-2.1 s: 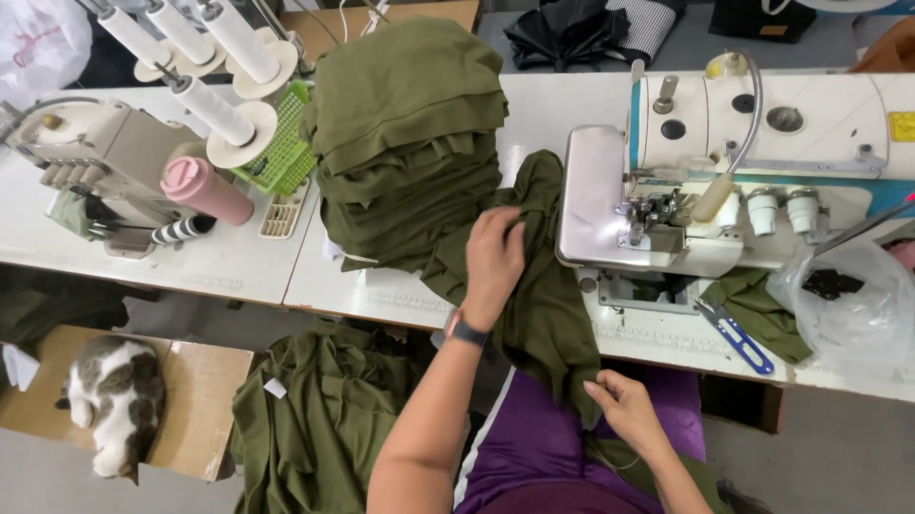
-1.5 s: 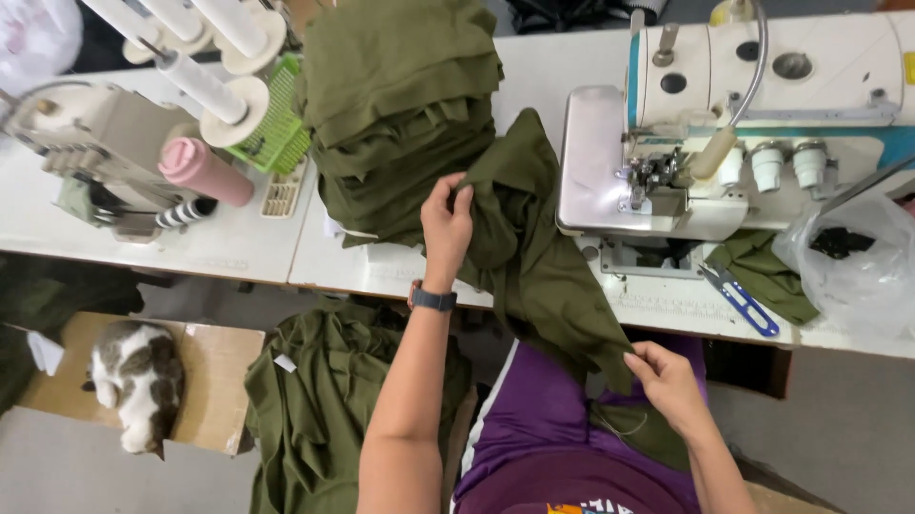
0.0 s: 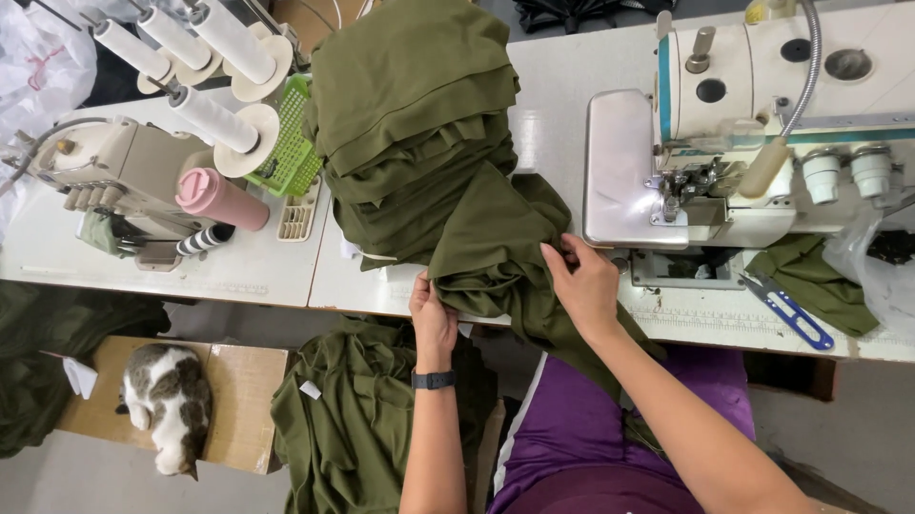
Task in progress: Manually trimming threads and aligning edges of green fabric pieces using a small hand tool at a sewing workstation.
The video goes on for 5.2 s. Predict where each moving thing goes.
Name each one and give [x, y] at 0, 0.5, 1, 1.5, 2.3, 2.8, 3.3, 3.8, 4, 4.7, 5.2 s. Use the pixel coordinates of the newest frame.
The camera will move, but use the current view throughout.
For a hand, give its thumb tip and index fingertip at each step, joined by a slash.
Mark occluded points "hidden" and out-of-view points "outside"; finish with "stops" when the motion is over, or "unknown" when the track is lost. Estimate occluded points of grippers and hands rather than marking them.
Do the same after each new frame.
olive green garment: [508, 257] [535, 271] [573, 296] [584, 287] [596, 290] [615, 287] [611, 282] [601, 268] [599, 269] [604, 268] [582, 249]
left hand: [430, 277]/[438, 269] [442, 246]/[455, 219] [562, 222]/[563, 221] [574, 223]/[574, 227] [599, 246]/[595, 245] [626, 221]/[627, 224] [659, 201]/[659, 200] [644, 161]/[624, 175] [648, 158]/[626, 177] [654, 167]/[641, 171] [674, 280]/[676, 264]
right hand: [546, 244]/[561, 238] [608, 280]/[598, 277] [648, 299]/[638, 297] [671, 301]/[660, 298] [657, 263]/[648, 269] [680, 263]/[672, 269] [683, 279]/[676, 281] [679, 249]/[672, 254] [675, 248]/[669, 253] [669, 262]/[668, 261] [683, 287]/[667, 270]

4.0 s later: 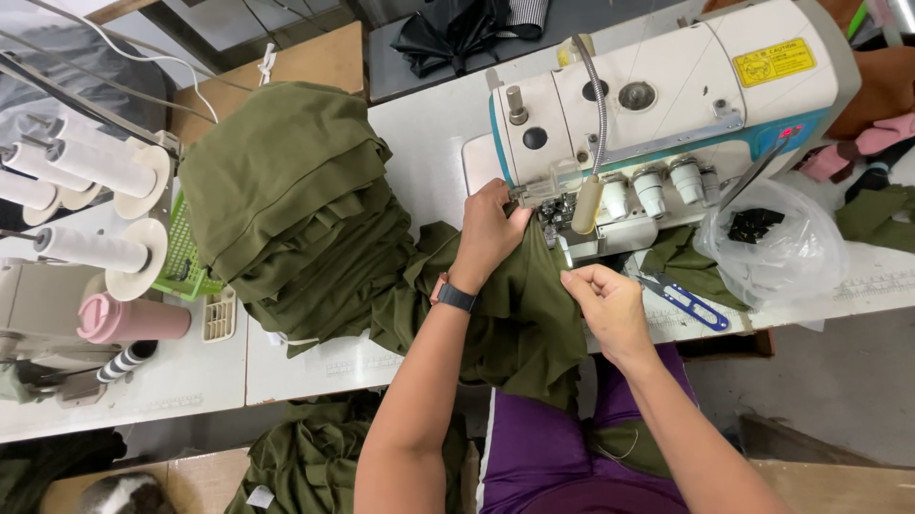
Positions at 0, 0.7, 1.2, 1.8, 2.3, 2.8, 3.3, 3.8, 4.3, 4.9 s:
olive green garment: [503, 311] [504, 312] [478, 299] [463, 309] [460, 292] [455, 288] [462, 286] [460, 284] [468, 289] [470, 294]
left hand: [519, 198]/[502, 221] [521, 210]/[509, 217] [563, 313]/[561, 297] [552, 272]/[549, 264] [525, 300]/[514, 276] [519, 305]/[518, 273] [524, 295]/[528, 268] [523, 301]/[521, 271] [537, 294]/[538, 284] [531, 314]/[532, 306]
right hand: [566, 275]/[563, 281] [564, 289]/[564, 289] [582, 310]/[564, 297] [545, 292]/[540, 277] [527, 306]/[518, 293] [605, 317]/[595, 305] [637, 339]/[628, 328] [534, 309]/[526, 300] [549, 303]/[541, 290] [558, 307]/[551, 294]

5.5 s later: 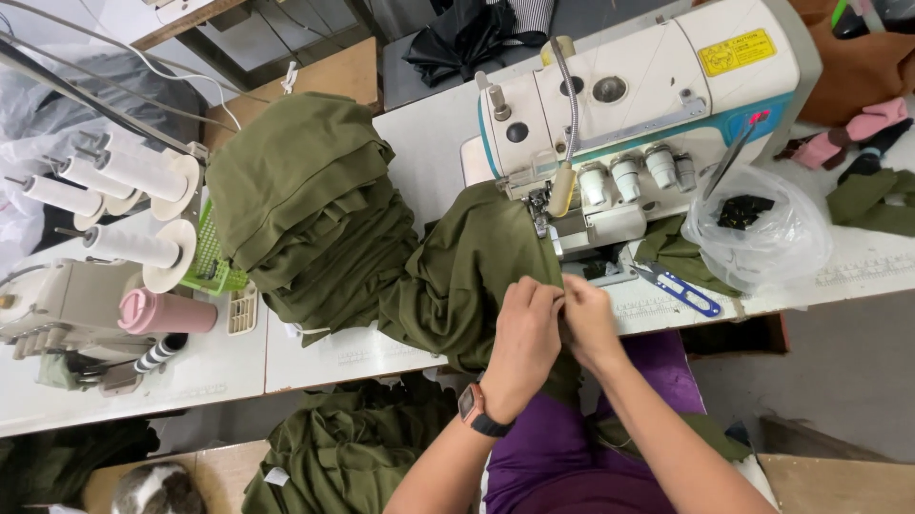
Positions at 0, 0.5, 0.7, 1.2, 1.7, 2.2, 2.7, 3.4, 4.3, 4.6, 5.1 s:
olive green garment: [469, 278] [471, 287] [465, 285] [461, 279] [463, 278] [496, 272] [477, 256] [458, 249] [449, 244] stops
blue thread snips: [678, 290] [678, 290] [678, 290] [678, 290] [678, 290] [678, 290] [678, 290] [678, 290] [678, 290] [678, 290] [655, 279]
left hand: [554, 299]/[557, 302] [514, 260]/[518, 242] [540, 269]/[549, 252] [538, 267]/[549, 253] [513, 249]/[538, 251] [489, 247]/[480, 224] [406, 272]/[391, 237] [545, 274]/[550, 257] [524, 231]/[530, 224] [523, 222]/[525, 218] [509, 213]/[507, 212]
right hand: [560, 282]/[543, 280] [558, 280]/[553, 275] [560, 279]/[552, 278] [561, 278]/[555, 277] [556, 267]/[551, 263] [556, 267]/[557, 265] [551, 271]/[551, 266] [554, 271]/[560, 266] [545, 239]/[558, 246] [549, 242]/[560, 249] [661, 294]/[672, 289]

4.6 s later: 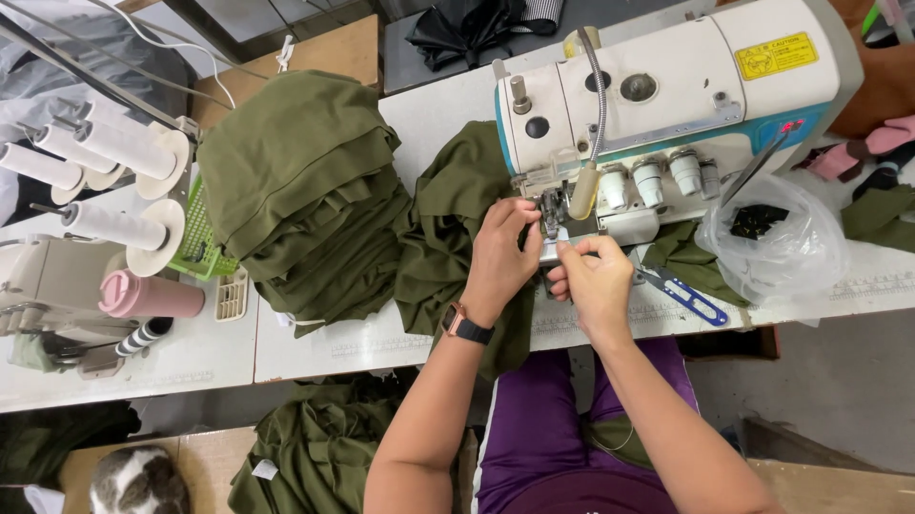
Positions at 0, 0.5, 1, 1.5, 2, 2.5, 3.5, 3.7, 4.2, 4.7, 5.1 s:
olive green garment: [453, 243] [452, 239] [446, 255] [443, 256] [444, 279] [479, 311] [513, 344] [504, 358] [527, 332] [523, 340] [485, 331]
blue thread snips: [686, 297] [664, 286] [616, 284] [530, 235] [642, 281] [678, 304] stops
left hand: [534, 222]/[537, 218] [520, 212]/[517, 211] [506, 220]/[507, 228] [496, 228]/[501, 235] [415, 289]/[412, 272] [526, 365]/[536, 353] [420, 326]/[439, 320] [429, 339]/[441, 330] [460, 321]/[464, 318] [460, 323]/[467, 323] [590, 397]/[603, 394]
right hand: [560, 244]/[571, 252] [670, 302]/[681, 297] [606, 294]/[623, 272] [549, 248]/[551, 231] [654, 296]/[660, 271] [569, 339]/[565, 342] [635, 366]/[631, 369] [661, 375]/[656, 365] [715, 463]/[708, 429] [740, 467]/[733, 466] [587, 393]/[596, 313]

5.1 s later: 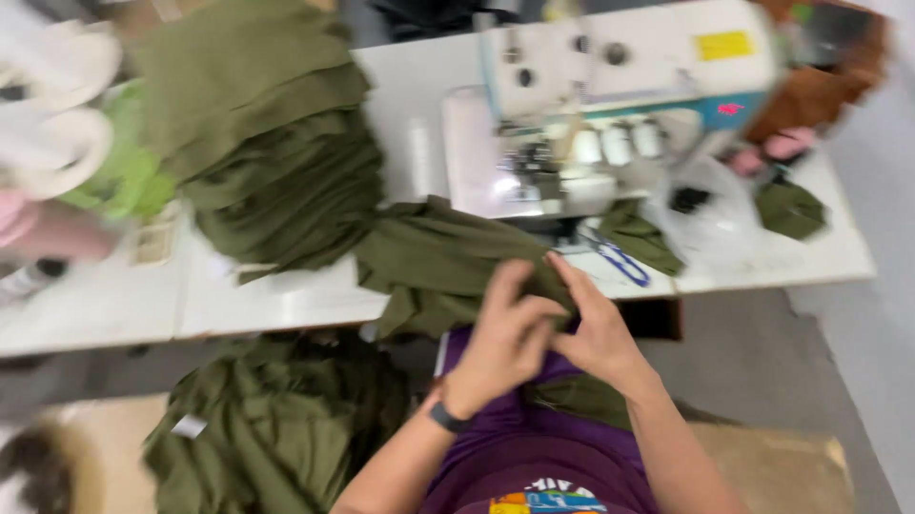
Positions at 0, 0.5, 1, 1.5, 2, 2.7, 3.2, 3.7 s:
olive green garment: [450, 264] [473, 272] [384, 307] [288, 314] [441, 326] [442, 317] [448, 310] [463, 335]
left hand: [547, 320]/[561, 313] [406, 305]/[407, 299] [231, 318]/[275, 265] outside [316, 285]/[362, 282] [306, 269]/[345, 255] [468, 298]/[440, 274] [431, 306]/[419, 287]
right hand: [537, 329]/[551, 253] [580, 258]/[579, 241] [509, 270]/[504, 234] [483, 278]/[472, 233] [500, 243]/[506, 241] [461, 295]/[453, 267] [516, 254]/[504, 229] [551, 270]/[540, 235]

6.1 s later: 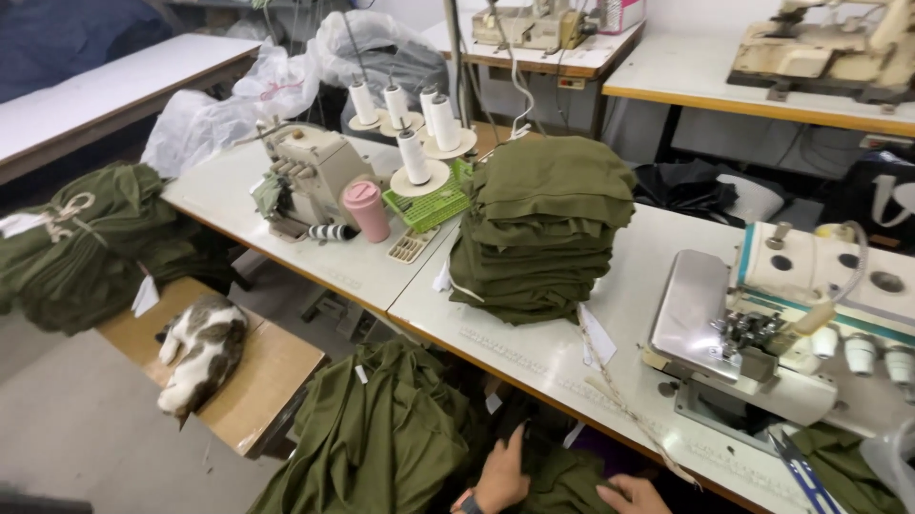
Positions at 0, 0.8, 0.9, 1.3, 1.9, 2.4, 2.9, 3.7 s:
olive green garment: [560, 478] [546, 478] [537, 473] [545, 459] [583, 457] [577, 455] [575, 453] [600, 443]
left hand: [525, 474]/[521, 421] [529, 455]/[534, 452] [522, 452]/[531, 449] [554, 414]/[553, 418] [584, 437]/[582, 438] [584, 412]/[585, 417] [589, 410]/[598, 415] [605, 430]/[611, 432]
right hand: [598, 484]/[592, 495] [564, 460]/[567, 464] [556, 464]/[555, 466] [566, 442]/[561, 450] [610, 432]/[603, 443] [602, 445]/[593, 433] [610, 425]/[607, 437] [621, 426]/[619, 412]

